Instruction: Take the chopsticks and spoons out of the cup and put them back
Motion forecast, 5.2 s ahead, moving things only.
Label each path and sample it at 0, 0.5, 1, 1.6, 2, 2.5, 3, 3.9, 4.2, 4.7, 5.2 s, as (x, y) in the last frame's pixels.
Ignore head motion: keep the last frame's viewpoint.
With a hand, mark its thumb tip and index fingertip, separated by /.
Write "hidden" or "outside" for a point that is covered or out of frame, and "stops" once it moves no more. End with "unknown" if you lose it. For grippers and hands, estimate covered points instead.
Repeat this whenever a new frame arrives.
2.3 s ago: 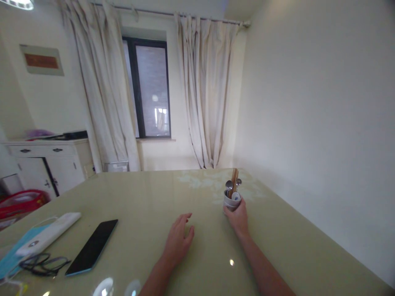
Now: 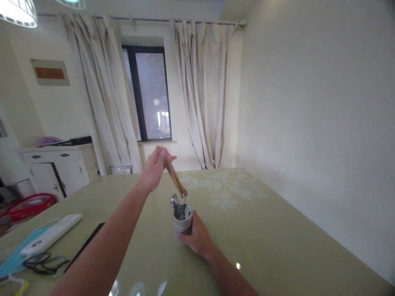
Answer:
bunch of wooden chopsticks: (175, 177) (149, 222) (160, 234) (157, 224) stops
white ceramic spoon: (188, 213) (188, 212) (189, 212) (187, 213) (187, 213) (187, 213) (187, 213) (187, 213) (186, 216) (187, 210) (176, 192)
large metal spoon: (175, 203) (177, 202) (178, 202) (175, 197) (176, 197) (178, 196) (152, 210) (153, 205) stops
small metal spoon: (185, 197) (181, 198) (183, 198) (183, 197) (183, 203) (186, 200) (183, 196) (163, 181) (156, 210) (157, 214) (160, 219)
left hand: (165, 147)/(167, 154) (163, 183)/(159, 189) (177, 196)/(174, 196) (179, 204)/(182, 197) (180, 195)/(177, 198) (181, 192)/(179, 194) (160, 200)/(159, 203) (168, 182)/(166, 191) (156, 206)/(155, 208) (159, 208)/(157, 211) (171, 195)/(172, 197)
right hand: (179, 236)/(183, 216) (179, 237)/(183, 214) (177, 239)/(187, 209) (186, 193)/(187, 185) (185, 192)/(182, 194) (187, 192)/(185, 194) (189, 181)/(187, 184) (184, 199)/(190, 193) (193, 210)/(191, 206) (194, 204)/(194, 205) (188, 188)/(187, 191)

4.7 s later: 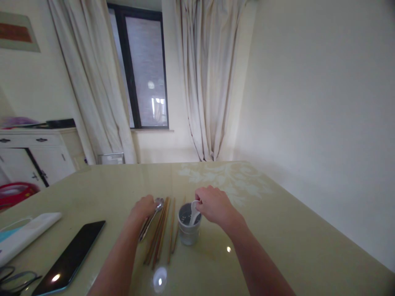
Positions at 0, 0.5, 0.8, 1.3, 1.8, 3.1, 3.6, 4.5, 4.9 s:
white ceramic spoon: (194, 212) (186, 195) (184, 185) (156, 201) (158, 213) (163, 209) stops
small metal spoon: (154, 211) (160, 221) (160, 221) (160, 221) (160, 221) hidden hidden hidden hidden
left hand: (157, 203)/(154, 206) (171, 190)/(172, 192) (185, 176)/(186, 192) (154, 195)/(155, 202) (161, 202)/(161, 206) (183, 211)/(184, 211) (183, 179)/(181, 181) (179, 213)/(177, 213) (181, 212)/(176, 215)
right hand: (200, 202)/(199, 204) (195, 185)/(194, 188) (190, 179)/(189, 184) (175, 233)/(182, 207) (170, 235)/(183, 208) (173, 220)/(187, 201) (193, 174)/(190, 182) (191, 188)/(190, 199) (196, 210)/(192, 209)

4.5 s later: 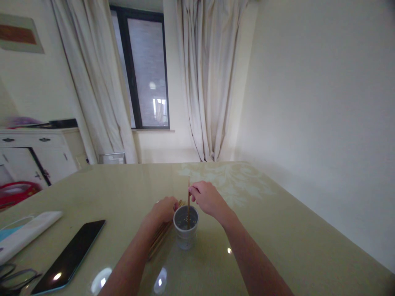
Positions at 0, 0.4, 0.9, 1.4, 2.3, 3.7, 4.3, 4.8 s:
left hand: (178, 214)/(176, 213) (180, 212)/(175, 215) (186, 179)/(183, 182) (178, 201)/(177, 202) (178, 184)/(177, 188) (170, 212)/(173, 213) (174, 209)/(171, 213) (192, 180)/(191, 187)
right hand: (191, 188)/(190, 199) (196, 210)/(192, 210) (191, 186)/(194, 183) (204, 165)/(203, 175) (196, 184)/(196, 191) (198, 174)/(196, 181) (197, 184)/(196, 188) (200, 165)/(199, 171)

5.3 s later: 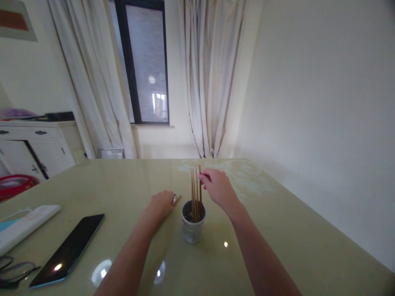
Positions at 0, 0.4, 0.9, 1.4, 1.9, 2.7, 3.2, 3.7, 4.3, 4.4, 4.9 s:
white ceramic spoon: (162, 205) (162, 205) (162, 205) (162, 205) (162, 205) (162, 205) (165, 199) (191, 186) (192, 213) stops
large metal spoon: (167, 213) (167, 213) (167, 213) (167, 213) (167, 213) (167, 213) (167, 213) (170, 206) (171, 203) (171, 203) (179, 201)
left hand: (170, 207)/(171, 206) (174, 209)/(173, 210) (191, 179)/(188, 181) (169, 205)/(170, 205) (173, 200)/(170, 204) (165, 205)/(161, 207) (162, 205)/(164, 205) (174, 211)/(178, 203) (164, 211)/(162, 215) (162, 208)/(162, 214) (174, 206)/(170, 208)
right hand: (200, 176)/(199, 184) (200, 177)/(203, 187) (194, 166)/(191, 172) (203, 161)/(199, 166) (192, 179)/(191, 182) (210, 163)/(209, 172) (196, 181)/(198, 185) (187, 183)/(187, 182) (191, 202)/(191, 206) (192, 197)/(191, 204) (184, 188)/(180, 185)

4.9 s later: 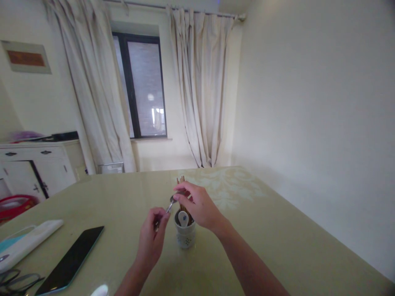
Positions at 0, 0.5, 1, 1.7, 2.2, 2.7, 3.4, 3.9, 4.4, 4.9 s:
grey utensil cup: (185, 231) (185, 231) (185, 231) (186, 230) (188, 230) (202, 220) (232, 210) stops
bunch of wooden chopsticks: (183, 196) (183, 196) (183, 196) (183, 196) (184, 197) (199, 192) (238, 183) stops
white ceramic spoon: (183, 219) (183, 219) (183, 219) (183, 219) (188, 220) (198, 213) (221, 205) (235, 201) stops
large metal spoon: (170, 207) (195, 199) (192, 207) (192, 207) (194, 207) (207, 203) (242, 195) stops
small metal spoon: hidden (164, 216) (165, 202) (190, 189) (179, 203) (194, 197) (231, 185) stops
left hand: (167, 214)/(164, 217) (159, 225)/(158, 225) (162, 215)/(160, 214) (189, 230)/(175, 207) (192, 232)/(186, 213) (193, 244)/(188, 219) (189, 231)/(186, 240) (199, 258)/(205, 250) (200, 257)/(203, 253) (197, 257)/(201, 253)
right hand: (175, 196)/(172, 193) (199, 179)/(197, 187) (182, 189)/(182, 187) (193, 178)/(188, 180) (208, 186)/(206, 187) (195, 220)/(208, 203) (219, 207)/(237, 192) (169, 268)/(171, 241) stops

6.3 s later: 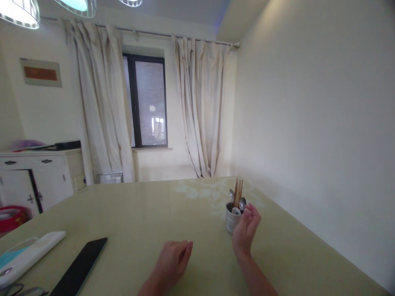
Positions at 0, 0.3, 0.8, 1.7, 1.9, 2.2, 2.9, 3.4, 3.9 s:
grey utensil cup: (233, 220) (234, 218) (221, 223) (191, 248) stops
bunch of wooden chopsticks: (238, 193) (238, 193) (222, 196) (189, 216) (190, 218) (190, 217) stops
white ceramic spoon: (236, 211) (235, 211) (224, 216) (193, 245) (193, 246) (194, 240) stops
large metal spoon: (243, 204) (242, 204) (228, 206) (197, 228) (198, 227) (199, 224) stops
small metal spoon: (231, 195) (232, 195) (216, 197) (183, 220) stops
left hand: (192, 244)/(184, 261) (193, 248)/(186, 263) (193, 248)/(188, 256) (187, 191)/(187, 197) (190, 196)/(189, 198) (190, 199)/(188, 198) (191, 206)/(191, 210) (192, 205)/(191, 205) (195, 206)/(194, 205)
right hand: (247, 211)/(248, 204) (225, 207)/(249, 207) (215, 216)/(228, 208) (178, 261)/(194, 224) (179, 263)/(193, 224) (203, 234)/(205, 213) (189, 203)/(192, 208) (189, 199)/(191, 204) (191, 198)/(193, 203)

